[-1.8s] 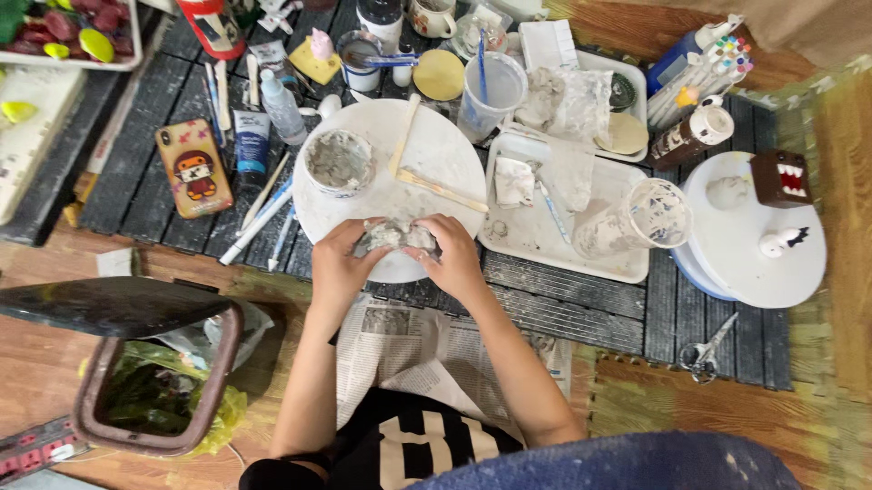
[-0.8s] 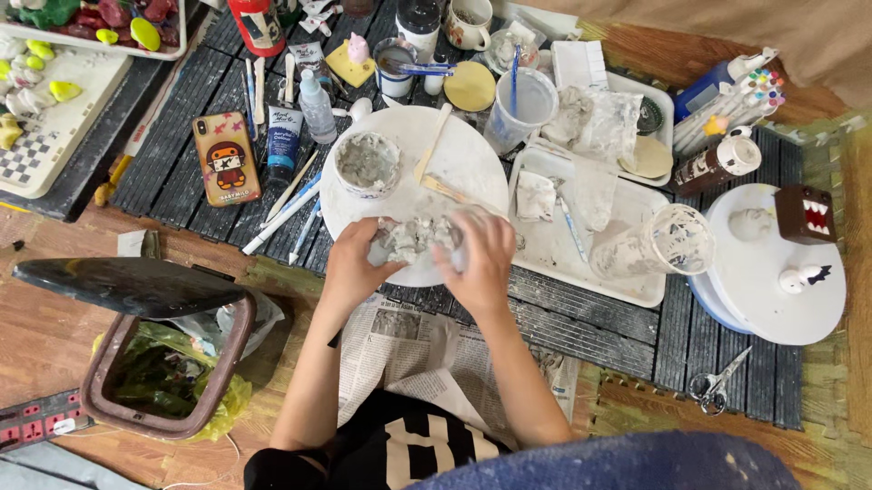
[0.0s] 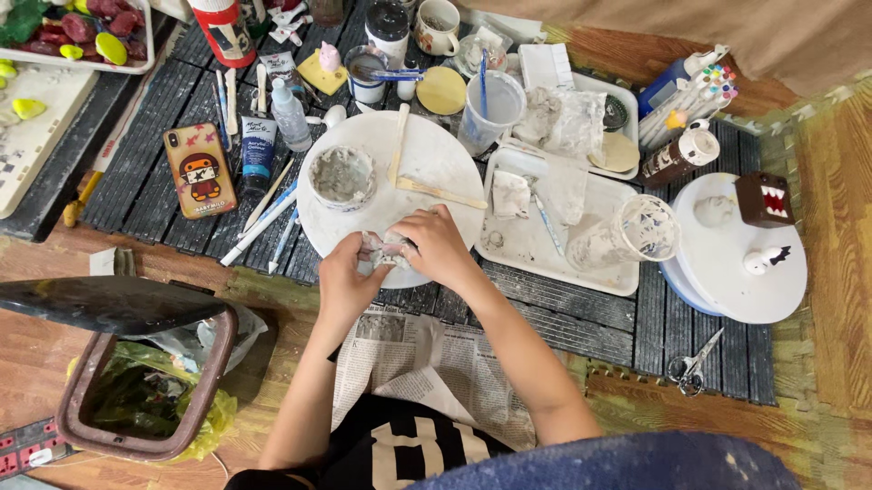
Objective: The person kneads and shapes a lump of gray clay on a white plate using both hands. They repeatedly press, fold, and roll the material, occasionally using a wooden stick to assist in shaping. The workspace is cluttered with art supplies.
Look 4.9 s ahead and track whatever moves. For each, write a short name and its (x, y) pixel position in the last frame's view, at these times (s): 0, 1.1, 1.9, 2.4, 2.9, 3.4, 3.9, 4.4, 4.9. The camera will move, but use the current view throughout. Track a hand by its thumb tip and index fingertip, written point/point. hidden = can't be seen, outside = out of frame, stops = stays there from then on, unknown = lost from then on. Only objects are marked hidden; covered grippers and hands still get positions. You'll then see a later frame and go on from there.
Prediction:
lump of gray clay: (383, 250) (399, 235) (421, 250) (422, 250) (421, 252) (415, 235) (414, 240) (409, 235) (400, 243)
left hand: (391, 264)/(374, 245) (384, 251)/(364, 231) (422, 265)/(416, 240) (416, 268)/(414, 249) (414, 265)/(416, 253) (397, 263)/(384, 246) (400, 259)/(387, 233) (393, 244)/(378, 227) (392, 273)/(374, 227)
right hand: (400, 252)/(392, 235) (423, 238)/(429, 206) (425, 273)/(430, 242) (430, 259)/(430, 245) (436, 258)/(428, 252) (451, 243)/(454, 208) (438, 248)/(435, 222) (424, 259)/(431, 212) (412, 265)/(407, 211)

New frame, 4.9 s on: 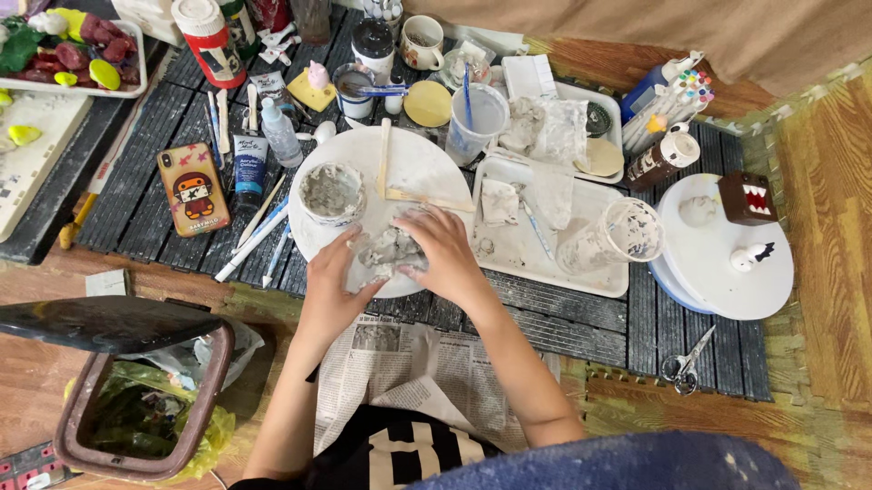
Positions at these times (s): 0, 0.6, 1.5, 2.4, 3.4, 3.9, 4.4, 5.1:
lump of gray clay: (390, 250) (382, 245) (369, 251) (401, 243) stops
left hand: (383, 281)/(364, 236) (387, 262)/(367, 230) (368, 268)/(357, 246) (386, 291)/(383, 258) (412, 271)/(378, 224) stops
right hand: (402, 272)/(396, 219) (381, 258)/(375, 225) (391, 248)/(380, 239) (421, 222)/(417, 201) (411, 233)/(408, 218) (395, 232)/(397, 212) (408, 224)/(403, 211) (410, 236)/(409, 219)

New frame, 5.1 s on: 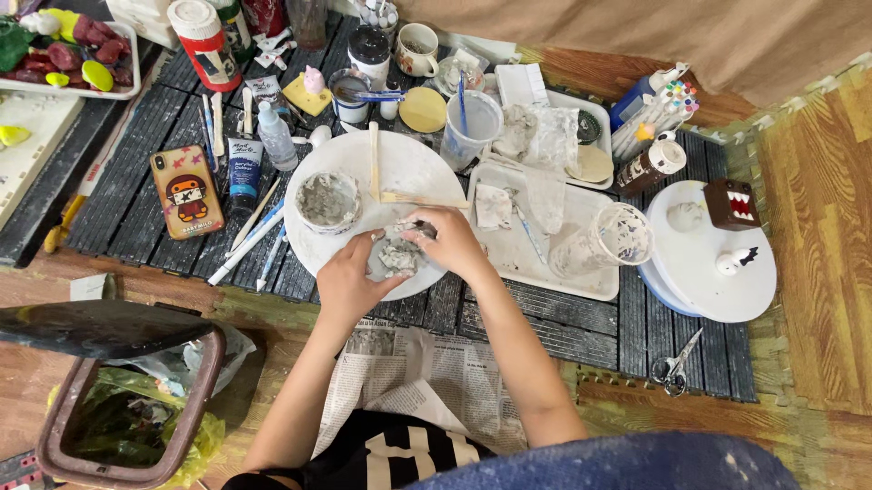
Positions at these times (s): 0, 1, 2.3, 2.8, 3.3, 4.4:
left hand: (411, 273)/(379, 231) (408, 293)/(394, 231) (386, 259)/(370, 214) (402, 271)/(381, 238) (394, 270)/(394, 229) (388, 275)/(389, 241)
right hand: (408, 239)/(408, 222) (410, 263)/(426, 227) (401, 259)/(409, 225) (398, 260)/(407, 219) (405, 268)/(411, 226) (426, 246)/(439, 213)

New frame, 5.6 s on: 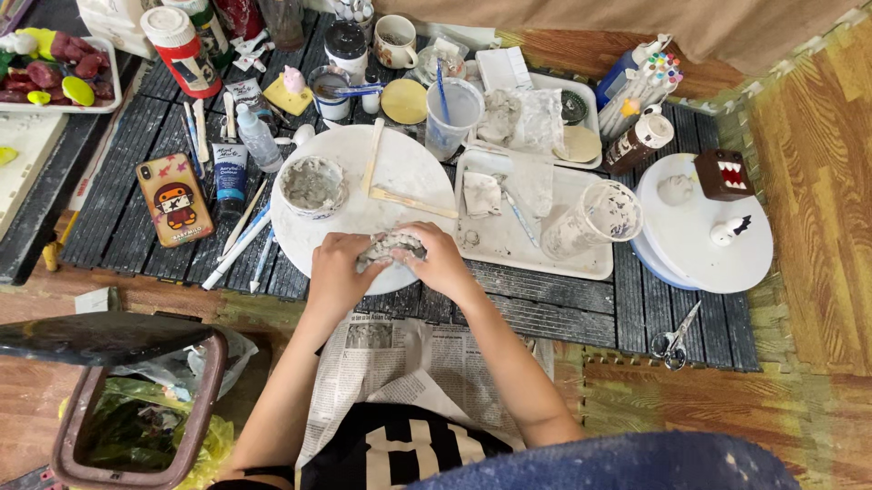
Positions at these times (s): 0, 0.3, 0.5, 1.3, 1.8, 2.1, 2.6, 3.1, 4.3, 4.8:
left hand: (386, 264)/(376, 240) (382, 259)/(371, 244) (380, 257)/(373, 245) (386, 257)/(372, 216) (385, 257)/(371, 224) (381, 258)/(369, 224) (376, 261)/(367, 239) (376, 260)/(369, 243) (397, 279)/(353, 227) (396, 289)/(353, 224)
right hand: (394, 255)/(397, 232) (397, 247)/(398, 231) (404, 249)/(397, 231) (403, 247)/(406, 229) (400, 239)/(402, 213) (403, 258)/(412, 218) (406, 256)/(408, 243) (408, 249)/(414, 229) (386, 275)/(378, 266) (384, 296)/(384, 285)

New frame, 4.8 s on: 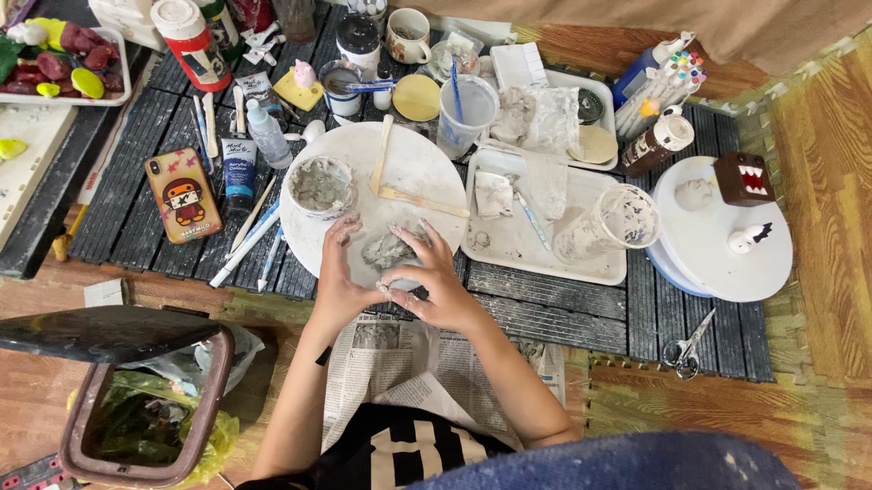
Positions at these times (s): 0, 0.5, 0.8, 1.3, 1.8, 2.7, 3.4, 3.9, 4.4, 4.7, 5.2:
lump of gray clay: (391, 249) (395, 251) (390, 253) (403, 256) (399, 253) (397, 251) (362, 266) (378, 269) (441, 239) (435, 246) (422, 249)
left hand: (402, 290)/(359, 224) (392, 270)/(373, 234) (389, 266)/(377, 241) (383, 270)/(375, 247) (379, 280)/(376, 238) (380, 274)/(368, 244) (313, 232)/(327, 205) (332, 245)/(345, 218) (337, 242)/(349, 220) (341, 243)/(352, 221) (396, 268)/(387, 230)
right hand: (390, 297)/(390, 286) (411, 266)/(417, 236) (403, 272)/(412, 239) (434, 255)/(438, 229) (417, 270)/(431, 237) (424, 270)/(420, 243) (360, 279)/(351, 244) (376, 279)/(372, 253) (453, 235)/(449, 213) (445, 258)/(440, 237) (423, 281)/(424, 225)

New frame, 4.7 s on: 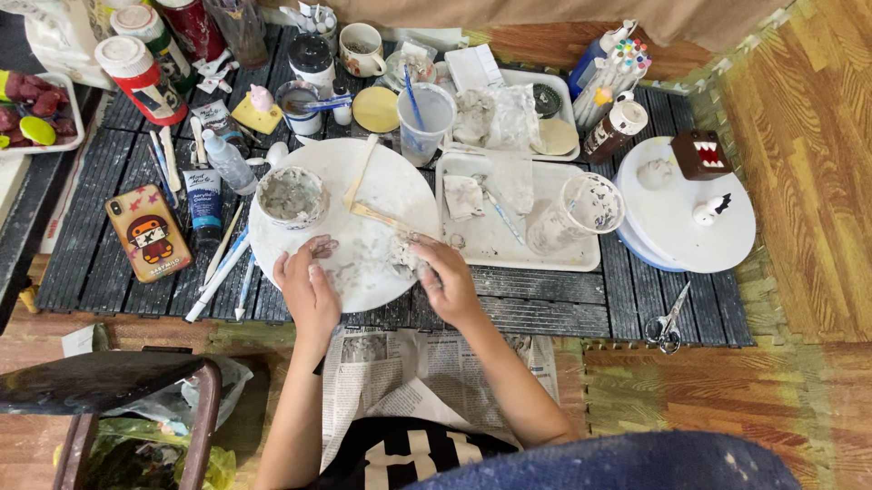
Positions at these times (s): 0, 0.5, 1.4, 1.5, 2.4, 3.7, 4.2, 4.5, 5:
lump of gray clay: (407, 255) (395, 259) (362, 279) (360, 278) (371, 279) (370, 270) (374, 271) (366, 274) (376, 281)
left hand: (314, 262)/(323, 239) (371, 280)/(358, 245) (369, 269)/(354, 245) (365, 271)/(350, 248) (382, 293)/(347, 250) (370, 289)/(350, 255) (382, 294)/(354, 251) (378, 295)/(350, 251) (372, 292)/(366, 271)
right hand: (419, 265)/(412, 245) (401, 290)/(395, 235) (369, 298)/(370, 258) (370, 294)/(369, 257) (377, 290)/(377, 257) (403, 272)/(395, 251) (415, 253)/(408, 242) (421, 257)/(414, 237) (389, 292)/(390, 271)

